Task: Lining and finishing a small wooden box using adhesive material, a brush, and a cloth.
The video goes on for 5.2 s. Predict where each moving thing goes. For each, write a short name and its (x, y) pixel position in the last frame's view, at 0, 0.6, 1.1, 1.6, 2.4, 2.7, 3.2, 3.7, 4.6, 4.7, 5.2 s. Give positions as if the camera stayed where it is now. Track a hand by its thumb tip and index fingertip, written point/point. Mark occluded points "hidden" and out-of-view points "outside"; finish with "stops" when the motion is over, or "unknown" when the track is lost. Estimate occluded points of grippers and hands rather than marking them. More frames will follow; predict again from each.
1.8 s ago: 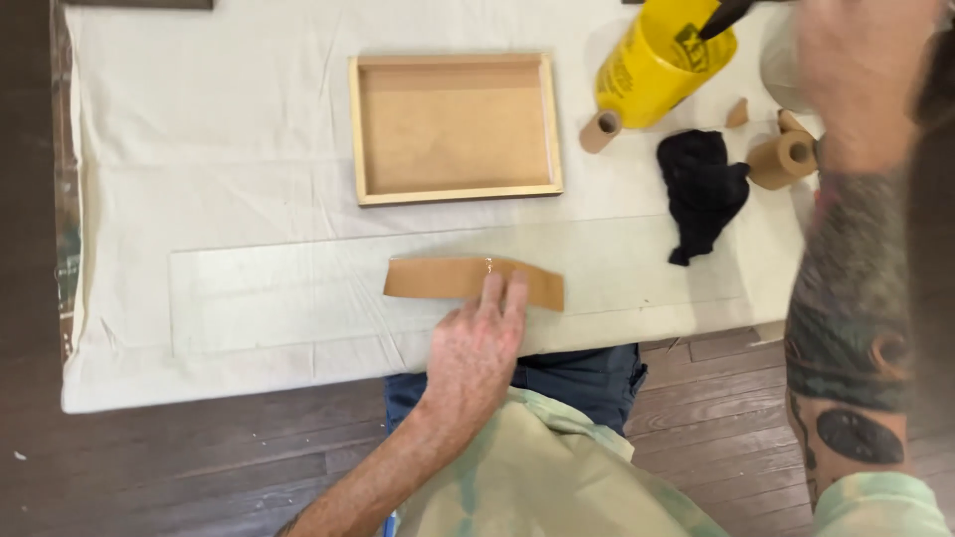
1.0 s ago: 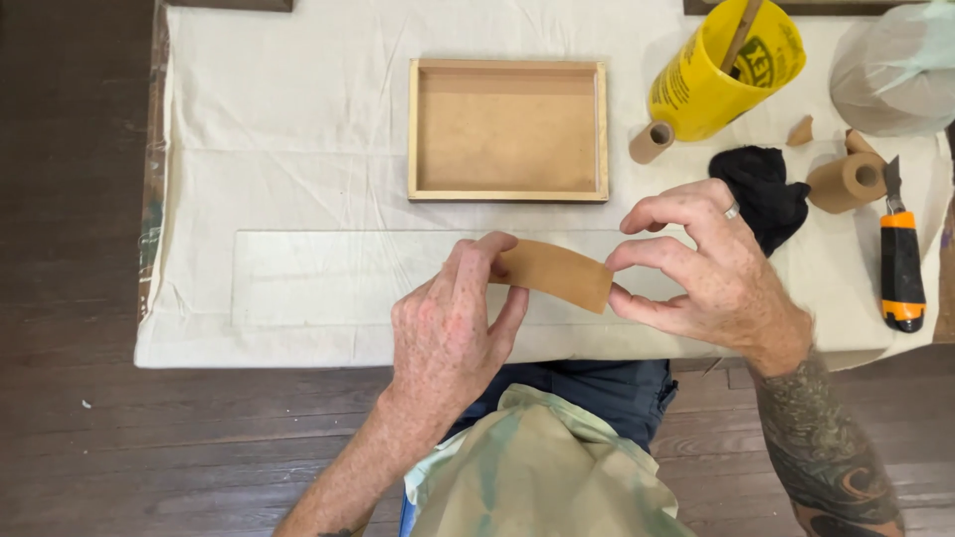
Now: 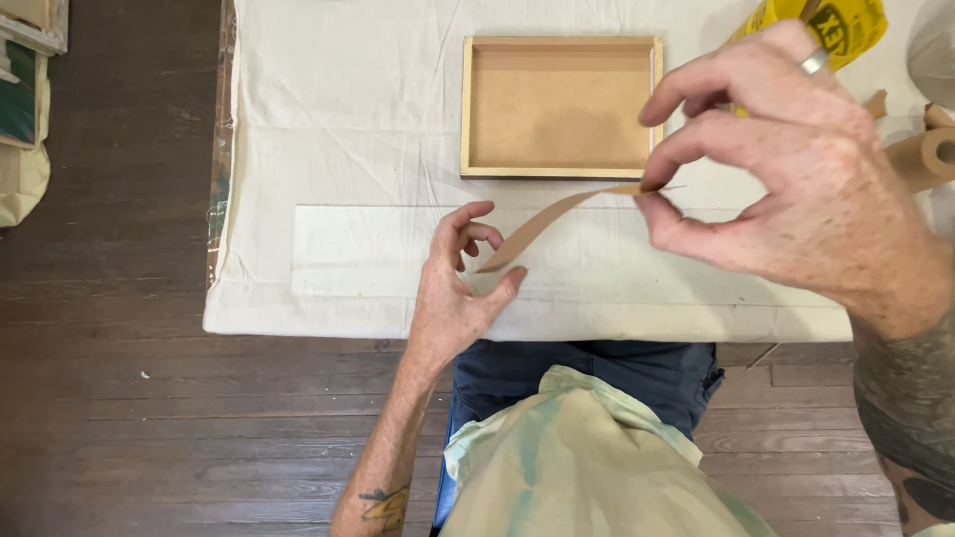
brown paper tape strip: (564, 206) (569, 145) (559, 146) (564, 149) (563, 151) (563, 151) (561, 152) (556, 159) (546, 163) (547, 162) (557, 150)
left hand: (517, 274)/(486, 209) (484, 149)/(476, 106) (480, 144)/(481, 108) (478, 149)/(485, 112) (481, 149)/(484, 113) (482, 149)/(484, 114) (482, 151)/(483, 114) (482, 151)/(483, 115) (475, 156)/(479, 123) stops
right hand: (628, 174)/(656, 178) (654, 157)/(671, 156) (638, 161)/(653, 162) (639, 163)/(653, 163) (639, 168)/(654, 162) (640, 167)/(654, 164) (637, 171)/(654, 164) (667, 185)/(683, 159) (652, 175)/(688, 166) (653, 177)/(688, 168) (663, 168)/(693, 163)

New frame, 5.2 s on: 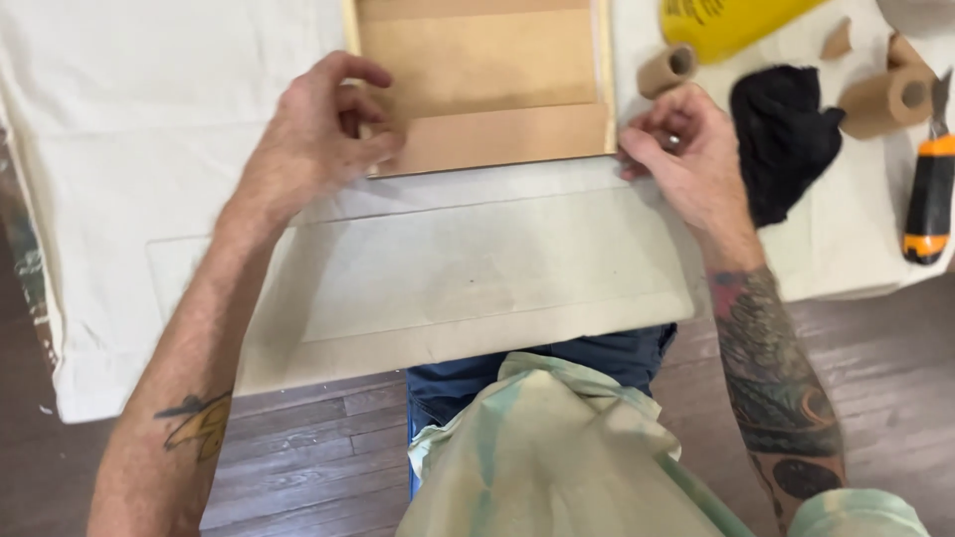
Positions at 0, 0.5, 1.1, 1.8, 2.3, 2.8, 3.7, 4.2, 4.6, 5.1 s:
brown paper tape strip: (492, 139) (493, 142) (496, 143) (493, 142) (494, 138) (494, 143) (522, 140) (522, 140) (522, 140) (488, 145)
left hand: (386, 146)/(386, 93) (385, 148)/(385, 95) (391, 164)/(387, 102) (411, 176)/(406, 138) (457, 217)/(447, 171) (405, 216)/(400, 174) outside/(887, 332) outside (412, 263)/(383, 223) (376, 196)/(359, 185)
right hand: (619, 135)/(655, 128) (595, 146)/(642, 129) (598, 146)/(647, 134) (577, 167)/(595, 170) (484, 215)/(463, 190) (590, 208)/(583, 175) outside outside (792, 157)/(826, 95) (578, 172)/(574, 157)

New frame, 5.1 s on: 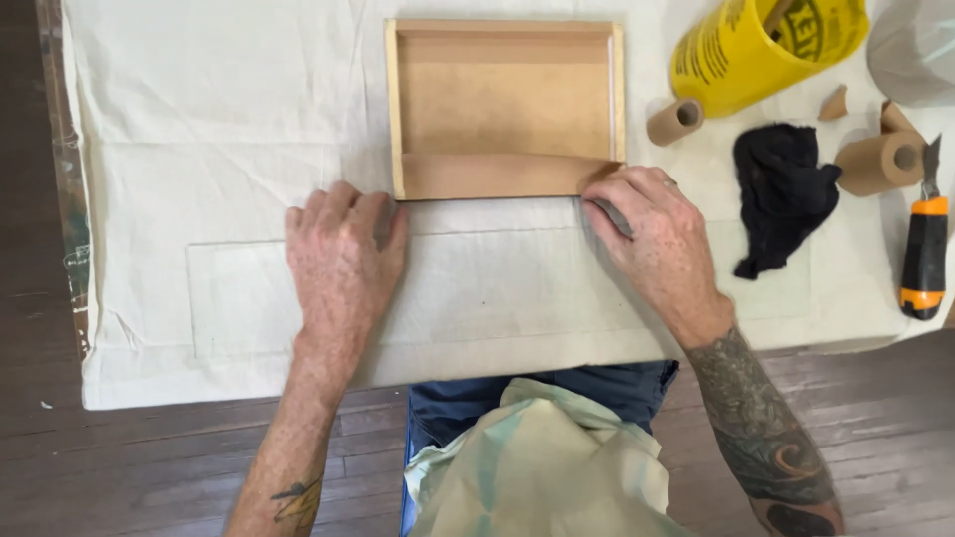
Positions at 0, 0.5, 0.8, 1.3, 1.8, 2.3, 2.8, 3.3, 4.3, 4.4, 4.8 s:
brown paper tape strip: (509, 176) (500, 173) (491, 172) (491, 176) (507, 174) (506, 173) (510, 181) (504, 179) (529, 175) (534, 175) (483, 183)
left hand: (401, 216)/(386, 204) (395, 208)/(390, 210) (390, 201)/(385, 217) (393, 201)/(386, 217) (400, 208)/(391, 215) (401, 204)/(403, 200) (415, 202)/(401, 206) (418, 200)/(400, 209) (411, 196)/(391, 182) (408, 198)/(392, 182) (417, 196)/(404, 195)
right hand: (590, 206)/(587, 192) (593, 192)/(591, 181) (566, 194)/(562, 184) (444, 200)/(438, 192) (425, 199)/(414, 188) (568, 206)/(570, 187) (598, 203)/(600, 184) (526, 205)/(523, 186) (445, 211)/(438, 191) (451, 209)/(448, 193) (496, 204)/(488, 190)

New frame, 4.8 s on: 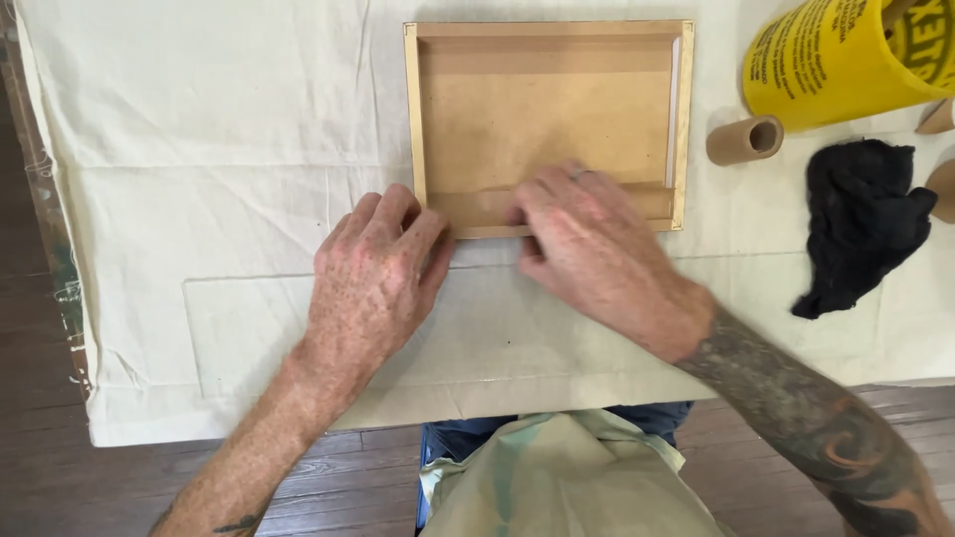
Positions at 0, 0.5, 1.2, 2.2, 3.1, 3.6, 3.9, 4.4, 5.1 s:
brown paper tape strip: (515, 209) (545, 218) (502, 220) (546, 220) (531, 219) stops
black cloth: (862, 218) (862, 218) (862, 218) (862, 218) (775, 206) (601, 173) (491, 191) (493, 163) (642, 187)
left hand: (440, 232)/(425, 235) (432, 234)/(419, 244) (429, 235)/(421, 249) (432, 238)/(416, 238) (487, 313)/(459, 263) (499, 301)/(450, 236) (509, 302)/(451, 239) (502, 294)/(451, 242) (442, 262)/(420, 231)
right hand: (529, 236)/(521, 221) (644, 244)/(655, 222) (517, 245)/(512, 222) (596, 242)/(606, 231) (776, 231)/(759, 195) (595, 228)/(562, 213) (477, 224)/(455, 219) (496, 208)/(474, 225) (670, 210)/(634, 182)

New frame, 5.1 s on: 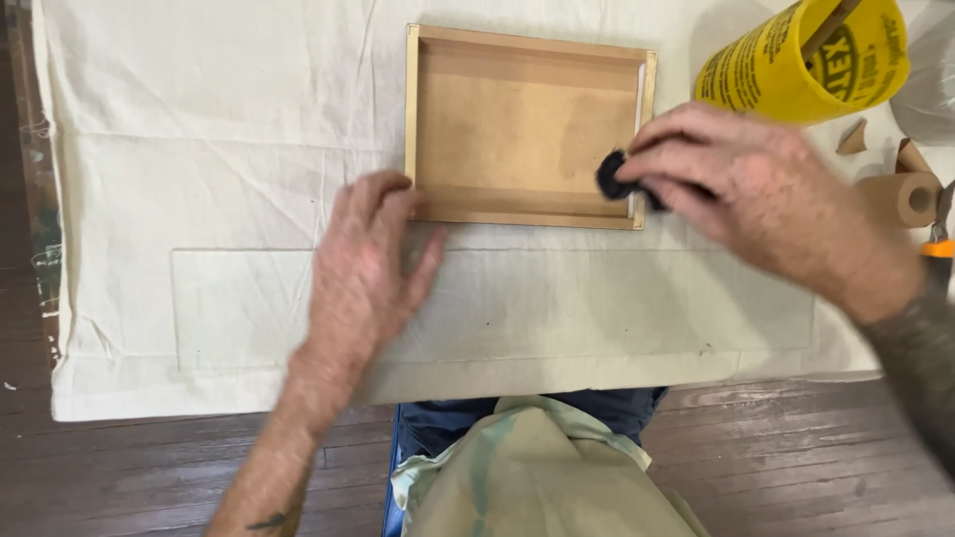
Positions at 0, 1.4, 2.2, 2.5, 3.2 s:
black cloth: (627, 178) (643, 240) (609, 245) (505, 239) (493, 235)
left hand: (449, 234)/(430, 204) (439, 249)/(451, 97) (428, 243)/(449, 96) stops
right hand: (651, 193)/(621, 167) (629, 239)/(621, 217) (592, 242)/(587, 213) (487, 243)/(480, 212) (480, 237)/(475, 209)

